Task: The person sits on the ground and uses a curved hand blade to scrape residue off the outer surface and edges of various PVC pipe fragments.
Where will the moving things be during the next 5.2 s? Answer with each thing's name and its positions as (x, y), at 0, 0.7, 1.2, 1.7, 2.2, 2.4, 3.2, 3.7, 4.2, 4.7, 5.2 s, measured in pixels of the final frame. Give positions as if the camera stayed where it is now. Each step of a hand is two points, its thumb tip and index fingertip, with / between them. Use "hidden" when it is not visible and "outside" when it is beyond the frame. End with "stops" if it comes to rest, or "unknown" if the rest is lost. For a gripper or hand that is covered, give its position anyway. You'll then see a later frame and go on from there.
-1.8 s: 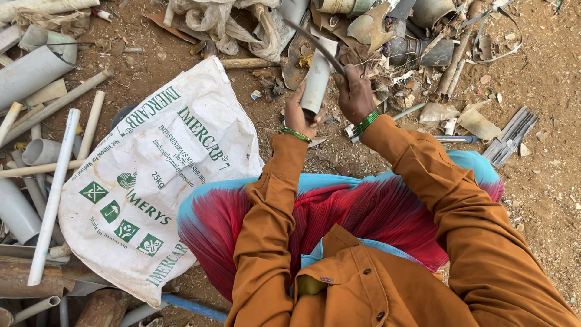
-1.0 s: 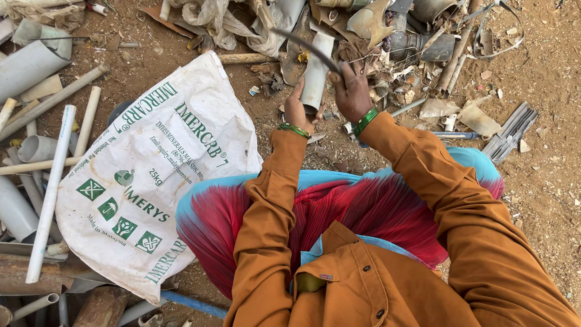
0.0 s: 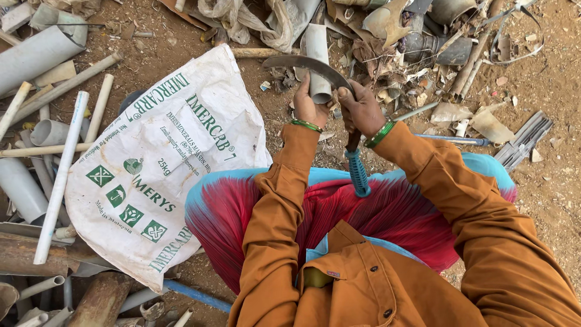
short grey PVC pipe: (318, 64) (325, 68) (318, 70) (314, 69) (324, 73) (332, 74) (310, 79) (283, 86) (275, 87) (292, 77) (273, 87)
curved sickle with blue handle: (345, 85) (350, 77) (343, 102) (344, 101) (353, 92) (368, 63) (348, 108) (362, 104) (351, 110) (342, 108) (335, 125)
left hand: (303, 78)/(317, 78) (310, 81)/(327, 80) (304, 84)/(320, 81) (301, 81)/(314, 78) (306, 81)/(327, 80) (307, 81)/(334, 82) (299, 85)/(313, 80) (268, 82)/(284, 75) (271, 78)/(276, 77) (279, 69)/(292, 68) (263, 67)/(272, 73)
right hand: (340, 97)/(338, 102) (346, 82)/(343, 93) (340, 103)/(335, 107) (338, 103)/(334, 107) (347, 86)/(346, 91) (360, 73)/(357, 80) (344, 101)/(338, 100) (360, 108)/(365, 113) (351, 113)/(353, 122) (340, 110)/(344, 108) (330, 130)/(333, 126)

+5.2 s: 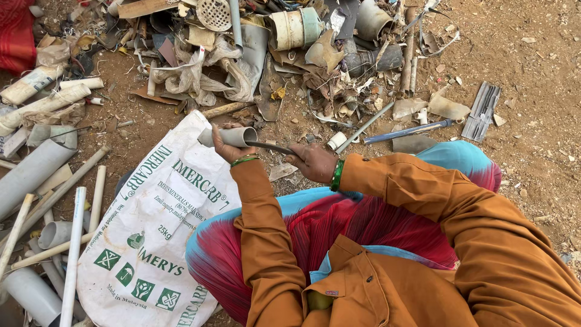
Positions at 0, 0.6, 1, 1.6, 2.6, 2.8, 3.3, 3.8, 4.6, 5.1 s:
short grey PVC pipe: (229, 137) (234, 129) (229, 130) (250, 129) (223, 135) (256, 125) (239, 116) (237, 132) (238, 129) (241, 119)
curved sickle with blue handle: (290, 152) (292, 150) (295, 157) (292, 148) (298, 168) (297, 146) (295, 147) (294, 163) (293, 159) (293, 154)
left hand: (214, 123)/(224, 126) (205, 132)/(228, 123) (213, 120)/(224, 118) (224, 127)/(239, 121) (214, 121)/(222, 121) (242, 117)/(247, 117) (228, 116)/(235, 111) (221, 123)/(241, 117) (222, 122)/(242, 116) (232, 112)/(242, 111)
right hand: (287, 158)/(290, 153) (293, 159)/(298, 154) (298, 162)/(302, 157) (294, 158)/(300, 152) (301, 173)/(303, 161) (294, 161)/(302, 154) (297, 157)/(302, 152) (294, 165)/(300, 161) (293, 158)/(300, 158) (293, 160)/(301, 158)

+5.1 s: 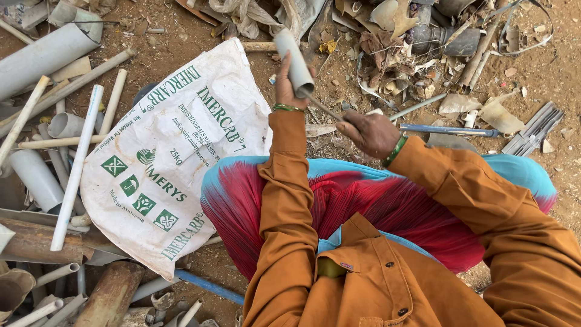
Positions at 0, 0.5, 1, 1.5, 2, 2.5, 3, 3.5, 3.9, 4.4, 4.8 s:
short grey PVC pipe: (294, 64) (309, 63) (288, 77) (315, 66) (285, 78) (311, 56) (306, 59) (291, 70) (298, 67) (314, 65) (324, 63)
curved sickle with blue handle: (341, 119) (347, 104) (340, 135) (358, 91) (340, 125) (381, 66) (376, 71) (391, 53) (386, 62) (385, 63) (379, 67)
left hand: (288, 53)/(297, 55) (284, 56)/(304, 58) (299, 58)/(301, 59) (298, 58)/(309, 55) (276, 61)/(293, 65) (319, 62)/(310, 56) (296, 63)/(297, 57) (277, 63)/(289, 58) (282, 62)/(301, 60) (300, 64)/(310, 47) (311, 66)/(327, 55)
right hand: (340, 125)/(347, 126) (342, 123)/(350, 124) (340, 131)/(347, 132) (354, 97)/(351, 113) (338, 125)/(344, 126) (377, 71)/(385, 86) (372, 77)/(380, 91) (393, 57)/(398, 74) (388, 67)/(390, 76) (386, 68)/(386, 84) (382, 72)/(380, 90)

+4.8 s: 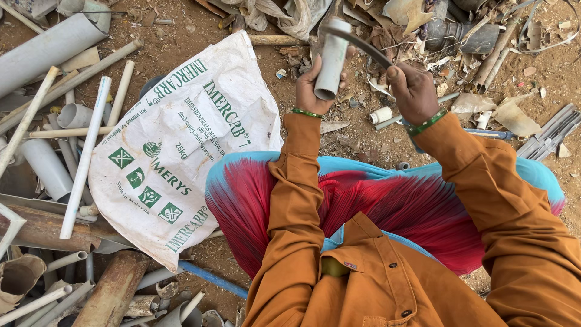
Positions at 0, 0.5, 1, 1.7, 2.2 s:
short grey PVC pipe: (332, 60) (351, 69) (356, 72) (343, 68) (345, 64)
curved sickle with blue handle: (389, 65) (370, 90) (392, 49) (371, 76) (380, 56)
left hand: (319, 63)/(336, 52) (331, 68)/(347, 64) (333, 72)/(348, 67) (329, 73)/(344, 68) (329, 75)/(344, 69)
right hand: (391, 71)/(390, 90) (371, 89)/(378, 91) (389, 57)/(380, 78) (377, 69)/(368, 94) (385, 60)/(376, 86)

